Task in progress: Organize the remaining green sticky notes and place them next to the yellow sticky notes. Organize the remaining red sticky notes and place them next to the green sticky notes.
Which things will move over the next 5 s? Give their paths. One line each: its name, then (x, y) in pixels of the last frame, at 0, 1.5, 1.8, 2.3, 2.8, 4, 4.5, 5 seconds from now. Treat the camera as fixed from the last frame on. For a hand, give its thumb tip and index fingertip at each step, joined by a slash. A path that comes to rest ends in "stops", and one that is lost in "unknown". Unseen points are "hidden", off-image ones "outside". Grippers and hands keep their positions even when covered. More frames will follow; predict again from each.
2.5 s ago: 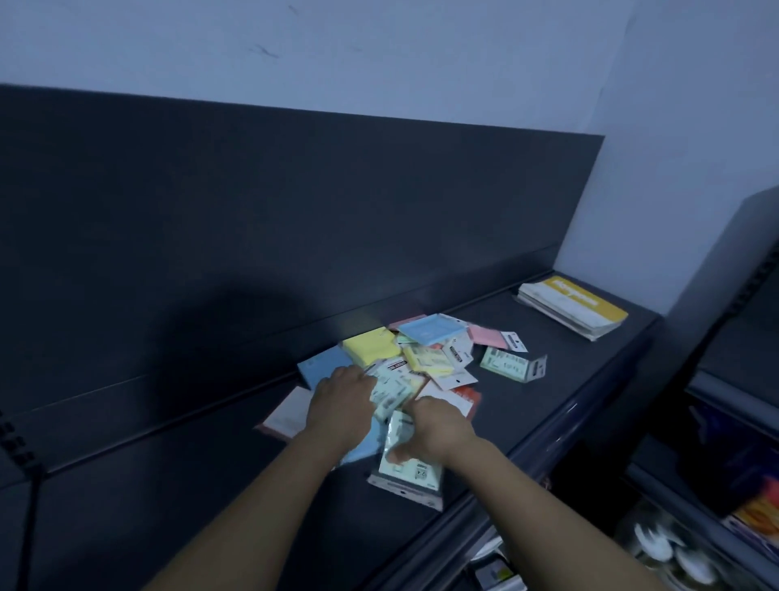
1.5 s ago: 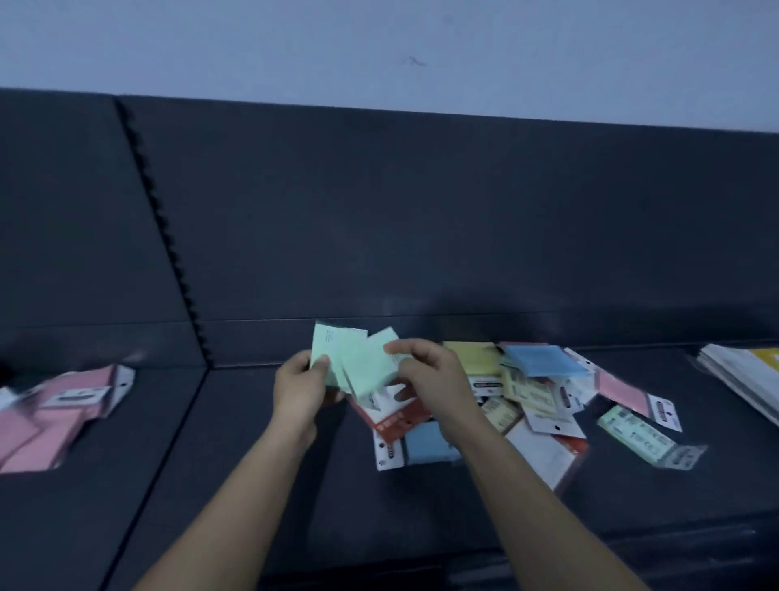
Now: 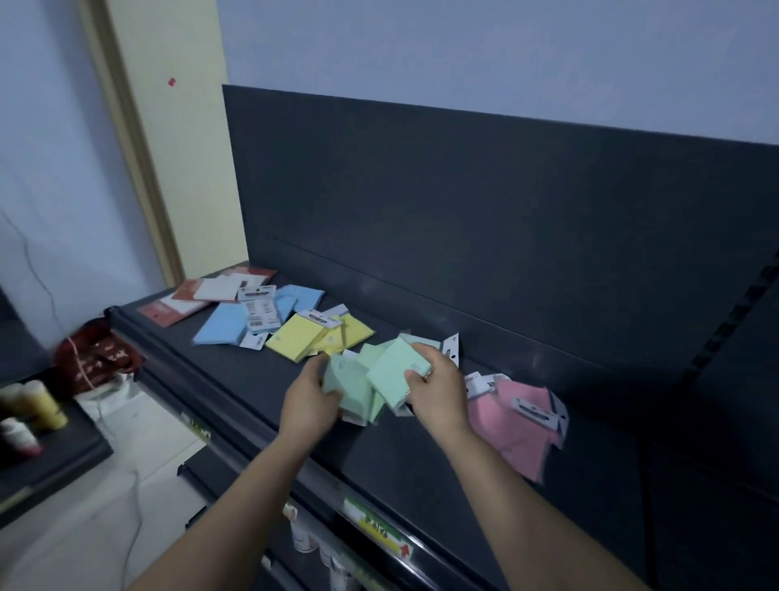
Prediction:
red and white sticky note pack: outside outside outside outside outside outside outside (326, 520)
red and white sticky note pack: outside outside outside outside outside outside outside (414, 456)
left hand: (338, 388)/(325, 351) (525, 480)/(553, 432) (718, 548)/(737, 487) outside outside outside outside (324, 545)/(329, 506)
right hand: (410, 371)/(411, 342) (695, 531)/(729, 483) outside outside outside outside outside (440, 564)/(444, 518)

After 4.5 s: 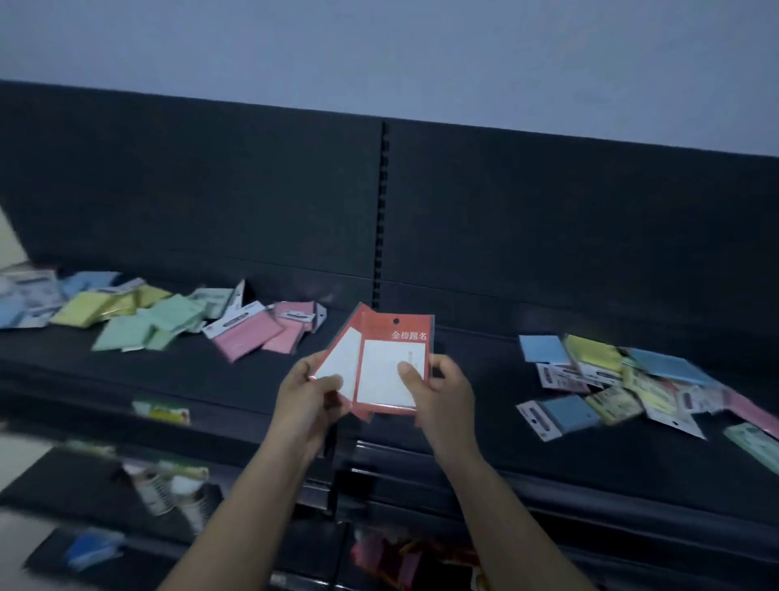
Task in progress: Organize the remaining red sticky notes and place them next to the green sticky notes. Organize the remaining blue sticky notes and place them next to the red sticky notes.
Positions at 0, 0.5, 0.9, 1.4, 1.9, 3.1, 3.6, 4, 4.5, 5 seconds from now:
red and white sticky note pack: (341, 359) (73, 372) outside outside outside outside stops
red and white sticky note pack: (393, 363) (159, 352) (59, 335) (5, 287) (15, 265) (26, 279) stops
left hand: (341, 384)/(339, 360) (74, 389)/(74, 365) outside outside outside (9, 277)/(15, 260) (122, 312)/(131, 283) (212, 352)/(225, 328) (372, 350)/(385, 327) (485, 359)/(493, 345)
right hand: (402, 365)/(408, 367) (167, 379)/(161, 349) (70, 350)/(67, 330) (17, 291)/(4, 257) outside/(9, 240) (50, 258)/(69, 240) (179, 303)/(199, 278) (279, 369)/(308, 342) (422, 398)/(456, 382) (531, 399)/(554, 391)

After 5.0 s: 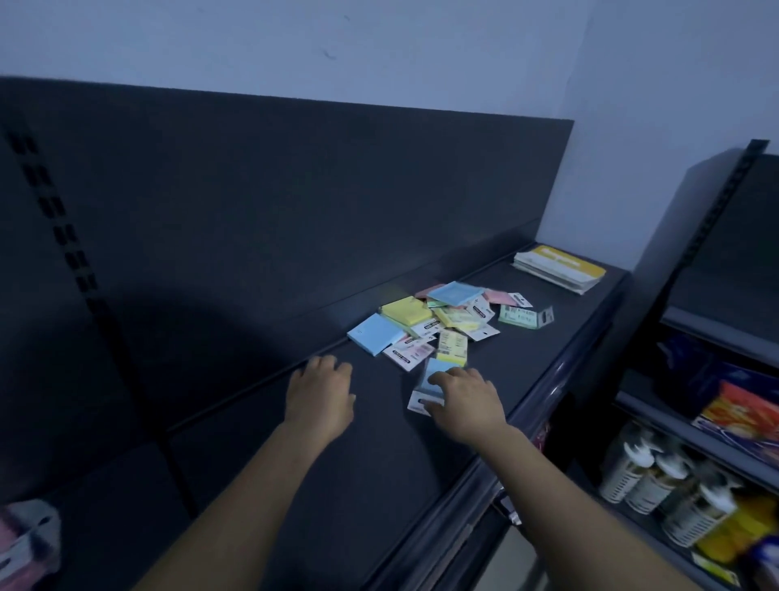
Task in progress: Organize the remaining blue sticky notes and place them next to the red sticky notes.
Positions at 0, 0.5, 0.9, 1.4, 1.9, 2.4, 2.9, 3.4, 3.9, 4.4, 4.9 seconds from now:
blue sticky note pack: (376, 333) (385, 328) (378, 345) (322, 369) (145, 532) hidden hidden hidden hidden hidden hidden
blue sticky note pack: (432, 379) (431, 381) (433, 385) (384, 372) (202, 461) outside hidden hidden hidden hidden hidden
left hand: (354, 388)/(348, 366) (380, 338)/(376, 327) (390, 355)/(347, 340) (312, 380)/(302, 377) (138, 539)/(118, 541) unknown
right hand: (424, 397)/(428, 373) (429, 395)/(422, 352) (428, 400)/(428, 351) (387, 357)/(380, 342) (232, 461)/(239, 443) outside unknown

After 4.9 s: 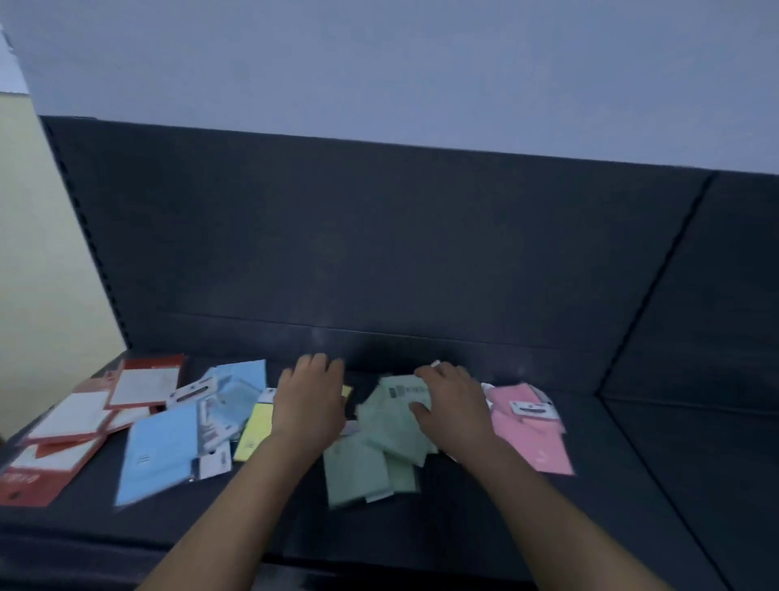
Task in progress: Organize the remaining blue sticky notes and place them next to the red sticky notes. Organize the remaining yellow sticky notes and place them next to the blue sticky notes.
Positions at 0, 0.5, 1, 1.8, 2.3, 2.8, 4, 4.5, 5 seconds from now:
large yellow sticky note pack: outside outside outside outside outside outside outside (628, 528) (405, 445)
small yellow sticky note pack: outside outside outside outside outside outside outside (633, 487) (440, 401)
left hand: (344, 392)/(339, 365) (551, 475)/(555, 432) (777, 475)/(765, 442) outside outside outside (725, 490)/(739, 479) (561, 519)/(563, 510) (358, 473)/(332, 428)
right hand: (410, 394)/(414, 365) (667, 464)/(667, 427) outside outside outside outside (766, 476)/(752, 459) (597, 484)/(580, 464) (433, 409)/(416, 402)

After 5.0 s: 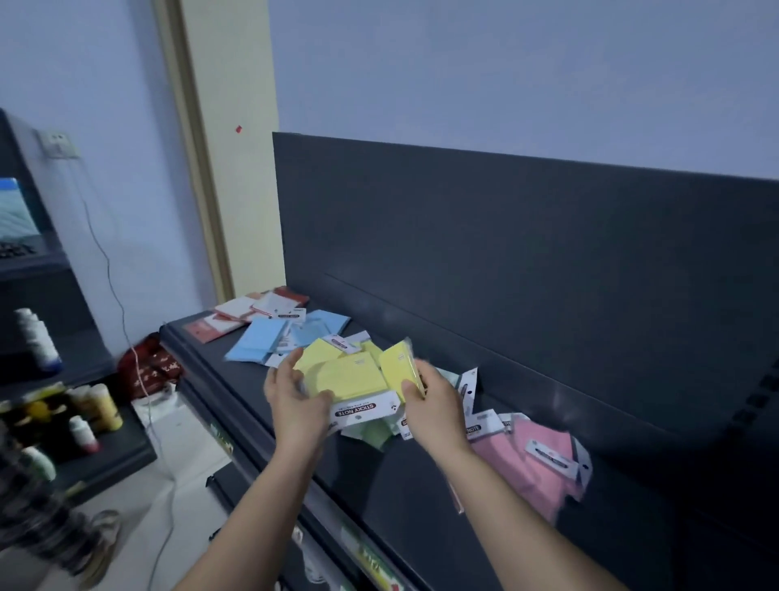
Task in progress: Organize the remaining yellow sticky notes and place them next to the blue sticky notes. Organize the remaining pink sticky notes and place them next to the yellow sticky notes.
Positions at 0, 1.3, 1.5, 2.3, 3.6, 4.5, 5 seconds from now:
large yellow sticky note pack: (351, 383) (326, 369) (330, 368) (314, 361) stops
small yellow sticky note pack: (400, 369) (350, 345) (364, 347) (371, 352) stops
left hand: (327, 396)/(309, 345) (322, 360)/(319, 346) (324, 345)/(328, 323) (484, 444)/(499, 424) outside outside outside
right hand: (408, 382)/(397, 370) (360, 344)/(360, 343) (362, 350)/(372, 337) (597, 486)/(626, 448) outside outside outside

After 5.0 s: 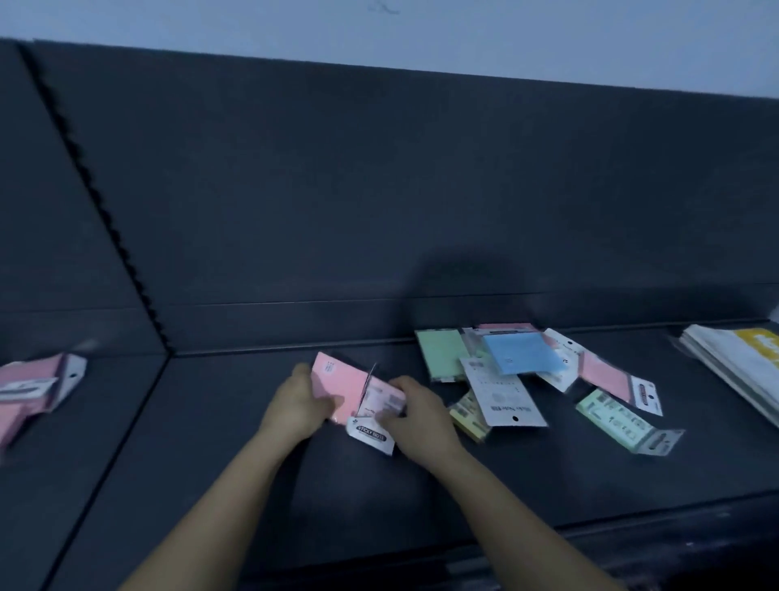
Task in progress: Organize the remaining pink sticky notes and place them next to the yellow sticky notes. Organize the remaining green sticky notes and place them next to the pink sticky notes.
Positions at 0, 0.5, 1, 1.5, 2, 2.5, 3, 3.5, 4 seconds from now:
square pink sticky note pack: (340, 385) (160, 421) outside outside outside stops
small pink sticky note pack: (379, 412) (223, 429) outside outside outside stops
square green sticky note pack: (442, 353) (442, 353) (442, 353) (442, 353) (442, 353) (442, 353) (442, 353) (456, 338) (449, 354)
small green sticky note pack: (621, 422) (621, 422) (621, 422) (621, 422) (621, 422) (621, 422) (621, 422) (595, 403) (573, 394)
left hand: (339, 399)/(317, 388) (155, 431)/(144, 431) outside outside outside (213, 426)/(213, 372) (418, 401)/(416, 359) (466, 363)/(457, 345) (463, 367)/(427, 342)
right hand: (381, 415)/(382, 397) (245, 427)/(217, 417) outside outside (31, 449)/(58, 392) (295, 433)/(312, 381) (494, 428)/(506, 388) (581, 409)/(602, 390) (570, 394)/(575, 390)

